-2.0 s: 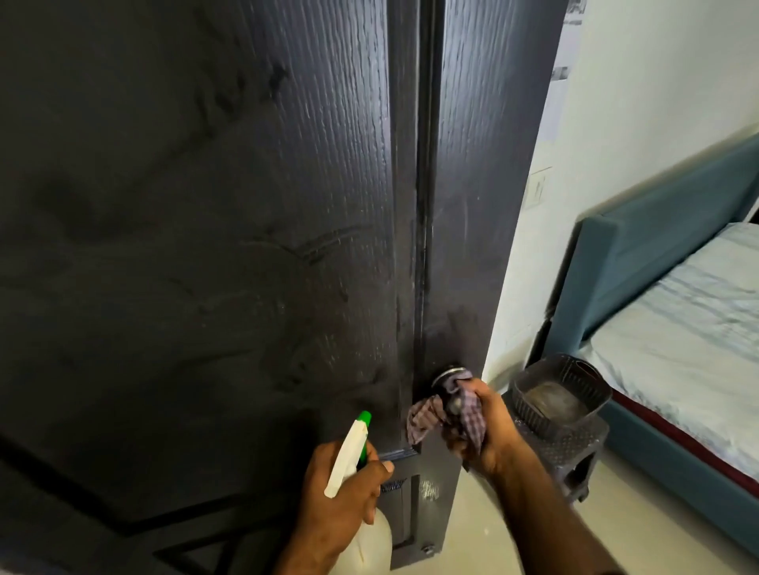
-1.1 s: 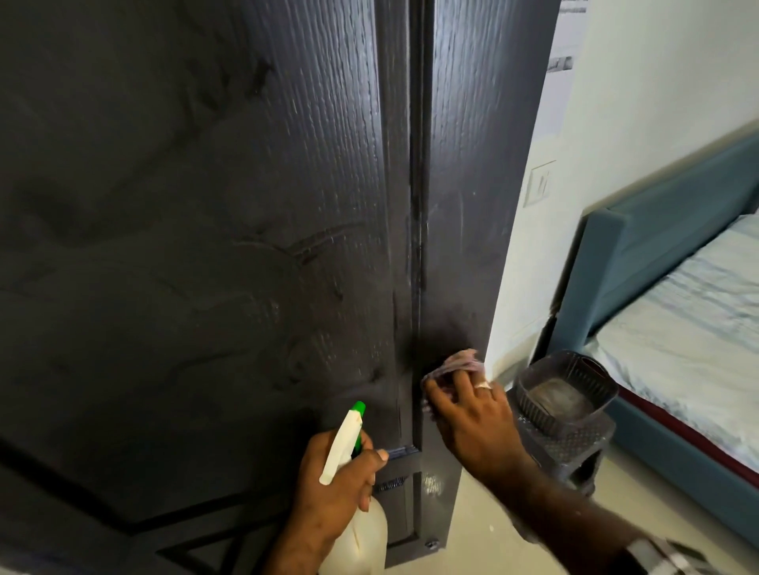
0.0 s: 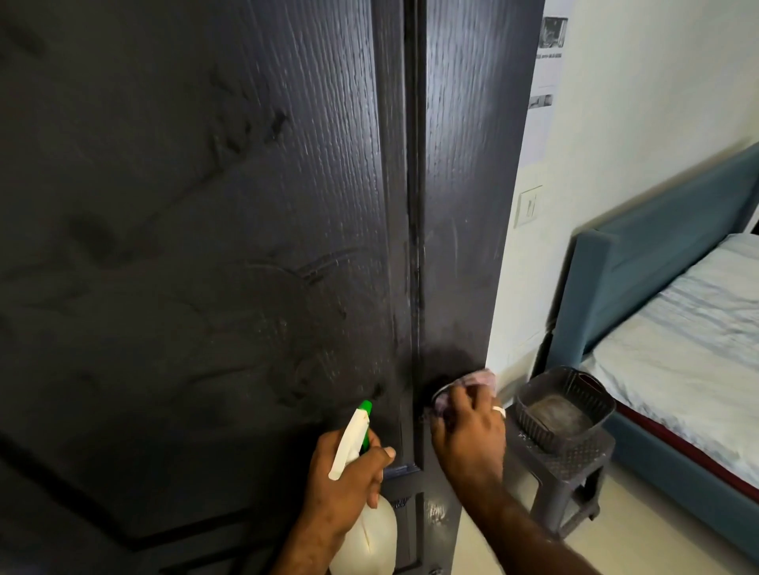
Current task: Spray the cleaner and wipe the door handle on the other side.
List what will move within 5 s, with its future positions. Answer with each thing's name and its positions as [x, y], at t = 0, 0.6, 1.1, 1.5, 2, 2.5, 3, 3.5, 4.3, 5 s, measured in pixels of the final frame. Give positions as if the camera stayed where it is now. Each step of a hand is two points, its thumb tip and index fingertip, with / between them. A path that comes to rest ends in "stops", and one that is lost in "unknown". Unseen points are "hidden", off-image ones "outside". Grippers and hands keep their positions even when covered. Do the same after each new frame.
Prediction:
white spray bottle with green nozzle: [362, 498] [388, 498] [359, 494] [369, 481] [420, 424] [403, 413] [323, 368] [283, 393] [214, 436] [254, 410]
purple checkered cloth: [465, 387] [509, 387] [451, 378] [452, 417] [503, 234] [453, 274] [404, 217] [313, 256] [173, 262] [335, 333]
left hand: [387, 450]/[370, 439] [423, 459]/[405, 453] [395, 442]/[377, 431] [402, 435]/[385, 430] [460, 358]/[439, 364] [445, 326]/[419, 339] [361, 283]/[350, 295] [313, 331]/[300, 343] [222, 374]/[208, 377] [272, 360]/[248, 360]
right hand: [436, 421]/[450, 396] [500, 384]/[508, 372] [444, 391]/[461, 376] [467, 388]/[442, 410] [493, 284]/[495, 239] [453, 307]/[447, 263] [411, 263]/[405, 222] [333, 267]/[317, 231] [243, 342]/[200, 307] [357, 348]/[328, 325]

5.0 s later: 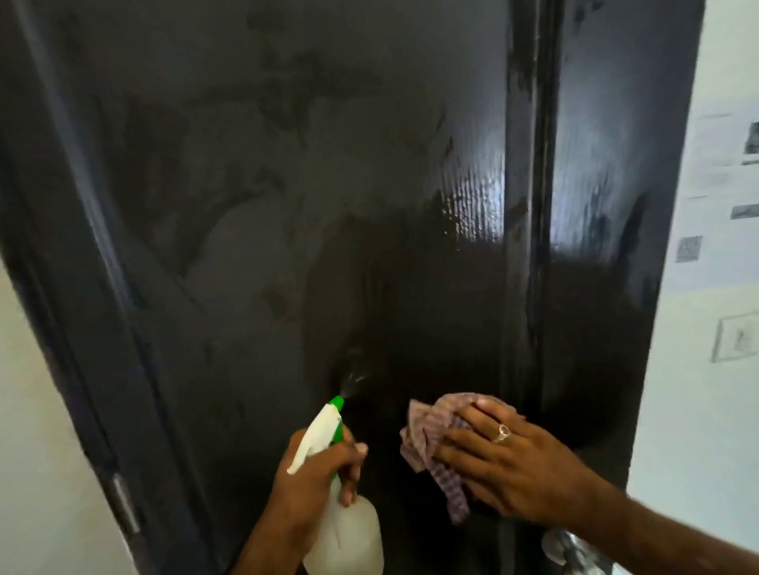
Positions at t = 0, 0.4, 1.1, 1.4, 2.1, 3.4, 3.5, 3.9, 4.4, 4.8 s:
white spray bottle with green nozzle: [340, 500] [391, 392] [433, 269] [449, 143] outside [270, 24] [264, 61] [259, 154] [175, 218] [59, 248]
purple checkered cloth: [439, 441] [451, 267] [536, 229] outside outside outside outside outside outside [205, 134]
left hand: [368, 452]/[349, 443] [423, 322]/[428, 332] [483, 196]/[474, 222] [495, 42]/[487, 66] outside outside outside [284, 56]/[281, 68] [185, 111]/[194, 124] [71, 145]/[86, 152]
right hand: [460, 466]/[433, 429] [442, 337]/[441, 282] [527, 254]/[528, 209] outside outside outside [381, 10]/outside outside outside [244, 173]/[194, 119]

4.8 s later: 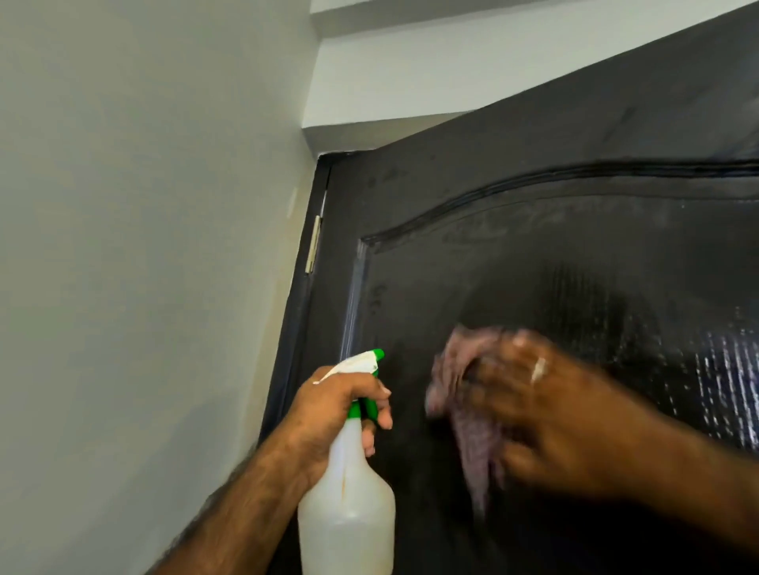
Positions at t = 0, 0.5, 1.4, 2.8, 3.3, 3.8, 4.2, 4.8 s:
white spray bottle with green nozzle: [347, 477] [387, 506] outside outside outside outside outside outside
purple checkered cloth: [470, 397] [464, 507] outside outside outside hidden hidden hidden
left hand: [386, 398]/[386, 398] [431, 443]/[432, 443] outside outside outside outside outside outside
right hand: [497, 440]/[463, 382] [506, 565]/[470, 490] outside outside outside unknown

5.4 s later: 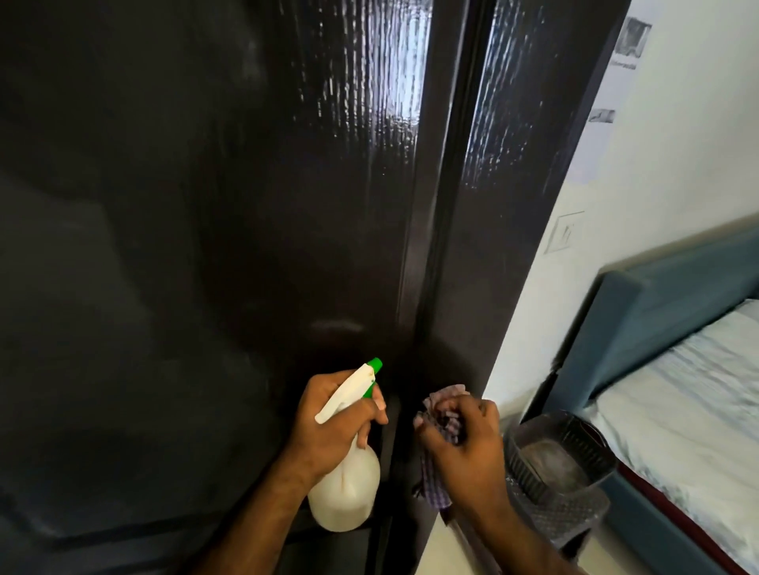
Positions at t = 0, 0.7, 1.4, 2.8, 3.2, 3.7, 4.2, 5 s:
white spray bottle with green nozzle: [346, 453] [322, 474] [351, 439] [360, 465] [364, 528] [383, 505] [455, 496] [407, 476]
purple checkered cloth: [441, 436] [435, 477] [417, 483] [411, 468] [454, 561] [455, 524] [480, 523] [449, 448]
dark wooden door with silver knob: [273, 273] [273, 273] [273, 273] [273, 273] [273, 273] [283, 290] [305, 291] [283, 309]
left hand: [375, 403]/[382, 410] [359, 415]/[366, 424] [379, 389]/[387, 397] [390, 407]/[395, 418] [390, 457]/[392, 467] [397, 444]/[406, 453] [441, 439]/[472, 436] [408, 426]/[408, 426]
right hand: [417, 421]/[435, 411] [438, 426]/[439, 412] [435, 460]/[440, 423] [488, 432]/[411, 422] [462, 494]/[438, 491] [446, 431]/[431, 461] [473, 436]/[450, 466] [448, 377]/[437, 401]

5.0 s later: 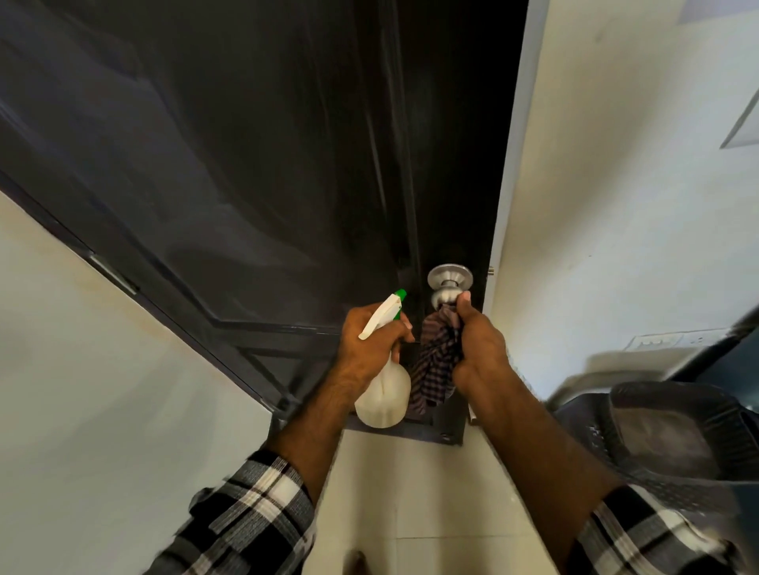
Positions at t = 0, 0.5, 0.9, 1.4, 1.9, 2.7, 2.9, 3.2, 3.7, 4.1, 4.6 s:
white spray bottle with green nozzle: [383, 365] [390, 320] [375, 330] [299, 381] [265, 368] [258, 363] [237, 364] [269, 359] [343, 359] [356, 358] [348, 341]
purple checkered cloth: [436, 358] [439, 317] [431, 326] [343, 343] [299, 317] [310, 323] [264, 324] [323, 336] [405, 328] [400, 311] [455, 328]
dark wooden door with silver knob: [302, 196] [306, 183] [333, 221] stops
left hand: [399, 326]/[402, 326] [403, 281]/[407, 284] [384, 299]/[387, 303] [315, 348]/[311, 345] [274, 344]/[273, 345] [273, 340]/[271, 338] [255, 341]/[251, 336] [286, 338]/[284, 336] [370, 333]/[365, 331] [372, 337]/[370, 334] [367, 319]/[364, 318]
right hand: [461, 293]/[441, 313] [450, 248]/[443, 271] [442, 278]/[435, 294] [348, 330]/[359, 330] [292, 321]/[297, 315] [308, 319]/[311, 316] [269, 320]/[269, 317] [331, 317]/[336, 317] [420, 306]/[423, 311] [392, 310]/[393, 309] [469, 318]/[460, 323]

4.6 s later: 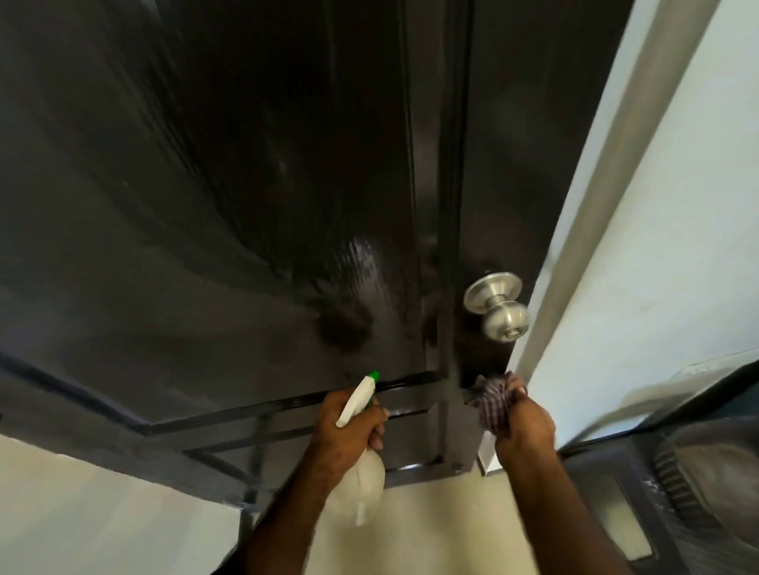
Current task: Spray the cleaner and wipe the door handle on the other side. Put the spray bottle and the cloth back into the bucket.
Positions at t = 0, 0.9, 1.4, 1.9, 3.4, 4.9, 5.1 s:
white spray bottle with green nozzle: [357, 456] [433, 439] [415, 455] [421, 451] [439, 407] outside [748, 477]
purple checkered cloth: [495, 401] [518, 307] [552, 430] [525, 424] [536, 412] outside outside
dark wooden door with silver knob: [291, 237] [291, 237] [291, 237] [198, 152] [234, 177] [482, 428] [482, 428]
left hand: [379, 415]/[375, 415] [452, 378]/[438, 369] [441, 387]/[432, 389] [448, 379]/[450, 390] [464, 354]/[459, 348] outside/[743, 431] outside/[719, 436]
right hand: [511, 385]/[499, 392] [489, 359]/[482, 323] [573, 369]/[563, 356] [509, 339]/[509, 358] [536, 301]/[526, 332] outside outside

